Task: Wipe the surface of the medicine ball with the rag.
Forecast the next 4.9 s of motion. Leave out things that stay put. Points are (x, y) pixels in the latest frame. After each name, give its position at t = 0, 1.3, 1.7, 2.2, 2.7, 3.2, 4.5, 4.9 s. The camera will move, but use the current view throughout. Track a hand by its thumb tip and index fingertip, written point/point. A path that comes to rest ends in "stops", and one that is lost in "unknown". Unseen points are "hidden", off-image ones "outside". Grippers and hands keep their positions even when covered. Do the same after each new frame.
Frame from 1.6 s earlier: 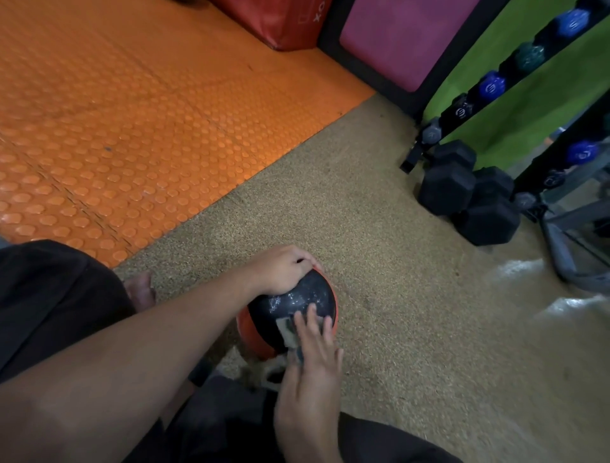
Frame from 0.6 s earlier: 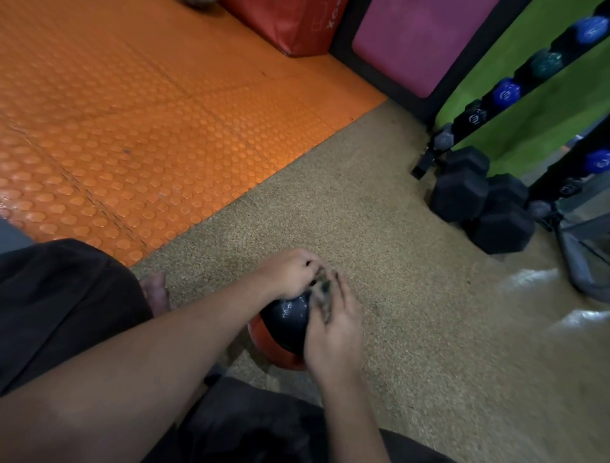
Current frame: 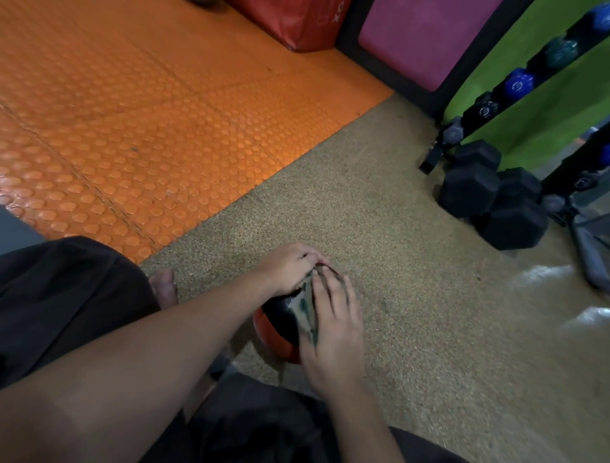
black and orange medicine ball: (301, 315) (303, 312) (308, 309) (306, 311) (306, 313) (307, 311) (308, 318) (313, 323)
camouflage rag: (309, 307) (307, 315) (315, 314) (328, 309) (343, 297) (340, 302) (325, 301) (334, 331)
left hand: (313, 254)/(325, 263) (313, 249)/(324, 259) (316, 249)/(325, 259) (320, 249)/(324, 260) (328, 256)/(329, 261) (325, 254)/(326, 259) (327, 259)/(330, 265) (333, 262)/(339, 273)
right hand: (303, 315)/(313, 273) (301, 328)/(309, 281) (303, 321)/(336, 288) (318, 310)/(343, 277) (345, 280)/(352, 268) (350, 273)/(355, 259) (310, 300)/(326, 252) (363, 287)/(358, 290)

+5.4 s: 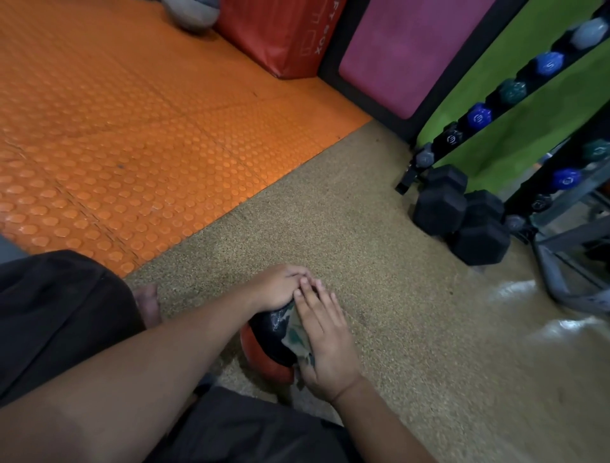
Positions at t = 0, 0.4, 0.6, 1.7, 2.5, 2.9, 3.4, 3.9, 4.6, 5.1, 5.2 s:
black and orange medicine ball: (288, 336) (286, 331) (285, 333) (292, 339) (286, 341) (292, 337) (299, 329) (306, 327) (298, 332) stops
camouflage rag: (299, 336) (292, 336) (284, 357) (308, 352) (298, 337) (336, 339) (378, 341) (335, 376) (310, 312) (306, 325) (314, 336)
left hand: (309, 277)/(316, 289) (305, 274)/(315, 288) (307, 280)/(322, 293) (312, 285)/(323, 293) (304, 280)/(317, 289) (301, 278)/(312, 286) (309, 269)/(309, 277) (312, 276)/(310, 284) (307, 277)/(307, 280) (320, 283)/(315, 286) (315, 280)/(312, 284)
right hand: (296, 337)/(297, 290) (302, 308)/(326, 282) (291, 366)/(269, 318) (352, 334)/(345, 321) (296, 334)/(300, 290) unknown

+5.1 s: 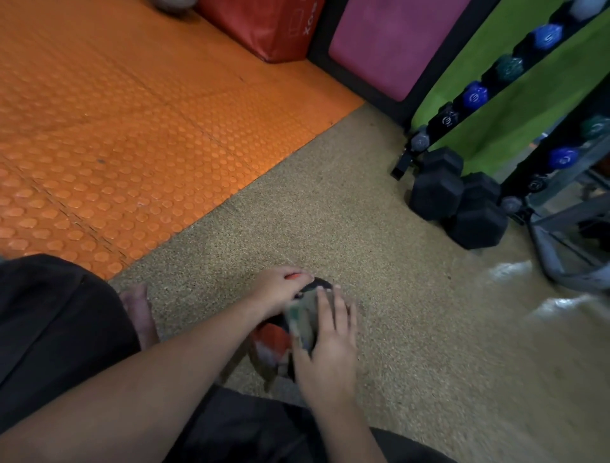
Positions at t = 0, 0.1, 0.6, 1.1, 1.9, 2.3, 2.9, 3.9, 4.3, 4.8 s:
black and orange medicine ball: (298, 327) (298, 325) (304, 329) (301, 322) (297, 326) (302, 328) (305, 327) (309, 331) (306, 328) (309, 333)
camouflage rag: (303, 321) (312, 331) (330, 346) (330, 328) (308, 328) (328, 322) (304, 339) (346, 325) (331, 322) (315, 329)
left hand: (316, 276)/(311, 278) (311, 273)/(309, 277) (313, 275)/(308, 278) (307, 271)/(302, 278) (285, 353)/(321, 277) (297, 357)/(329, 279) (299, 350)/(331, 277) (313, 362)/(335, 275) (313, 353)/(331, 271) (312, 360)/(334, 276)
right hand: (297, 326)/(316, 287) (304, 326)/(313, 289) (347, 311)/(340, 316) (320, 323)/(338, 292) (324, 359)/(310, 312) (341, 356)/(332, 315) (310, 370)/(309, 329) (352, 346)/(350, 310) (336, 346)/(332, 306) (326, 349)/(316, 311)

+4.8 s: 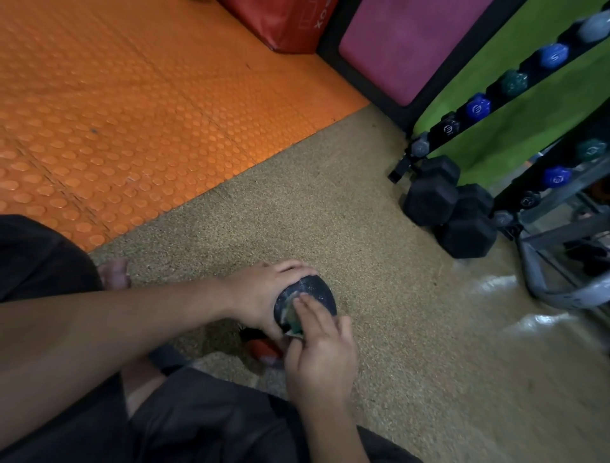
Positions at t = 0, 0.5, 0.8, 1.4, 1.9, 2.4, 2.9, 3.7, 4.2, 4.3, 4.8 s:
camouflage rag: (295, 318) (315, 307) (302, 321) (304, 334) (303, 315) (320, 329) (310, 343) (307, 321) (306, 344) (319, 336) (300, 346)
left hand: (289, 349)/(320, 268) (297, 350)/(319, 266) (291, 357)/(320, 271) (275, 360)/(321, 279) (292, 339)/(325, 271) (291, 359)/(330, 279) (271, 359)/(322, 284) (282, 354)/(323, 275) (280, 359)/(326, 282) stops
right hand: (304, 339)/(298, 300) (318, 332)/(317, 295) (296, 337)/(306, 297) (311, 343)/(292, 296) (304, 325)/(311, 310) (328, 335)/(309, 302) (324, 353)/(294, 310) (312, 354)/(308, 302) (311, 379)/(317, 327) (320, 369)/(325, 321) (301, 373)/(306, 329)

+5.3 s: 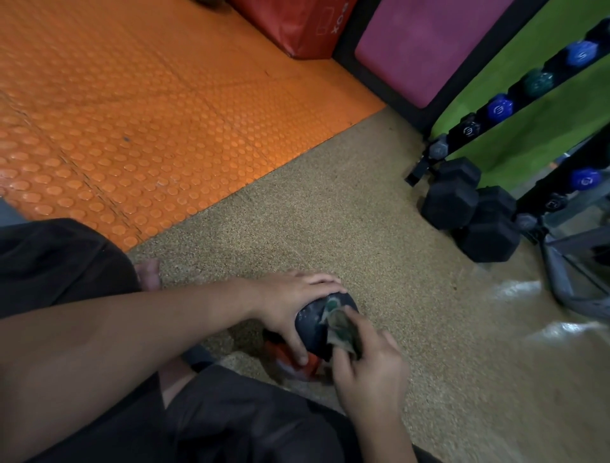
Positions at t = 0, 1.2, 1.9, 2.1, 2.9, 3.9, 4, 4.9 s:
camouflage rag: (340, 327) (342, 330) (337, 327) (331, 325) (332, 328) (331, 329) (329, 328) (325, 332)
right hand: (337, 345)/(340, 315) (335, 339)/(346, 315) (334, 341)/(338, 310) (329, 340)/(330, 308) (328, 338)/(335, 308) (321, 337)/(338, 312) (320, 335)/(335, 308) (324, 351)/(331, 314)

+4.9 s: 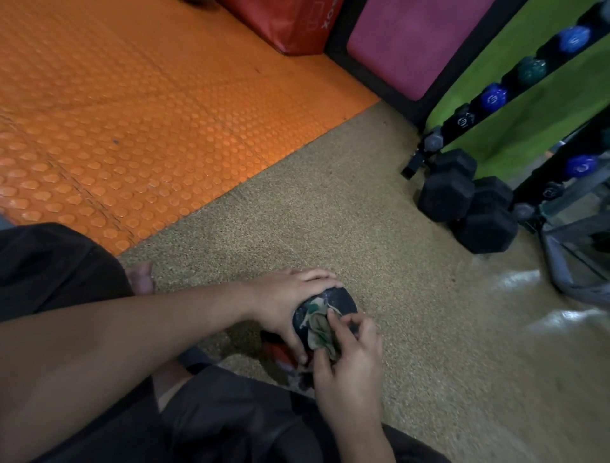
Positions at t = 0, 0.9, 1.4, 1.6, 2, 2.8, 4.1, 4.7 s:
camouflage rag: (320, 328) (319, 312) (311, 315) (356, 319) (358, 319) (357, 316) (344, 316) (352, 319)
left hand: (309, 356)/(346, 278) (306, 357)/(343, 276) (306, 353)/(343, 275) (310, 359)/(344, 277) (310, 360)/(344, 276) (311, 363)/(345, 279) (300, 362)/(341, 275) (297, 368)/(342, 278)
right hand: (320, 348)/(327, 310) (326, 332)/(321, 304) (319, 337)/(311, 306) (365, 328)/(363, 309) (365, 333)/(359, 304) (365, 323)/(357, 300) (358, 315)/(343, 296) (349, 303)/(352, 305)

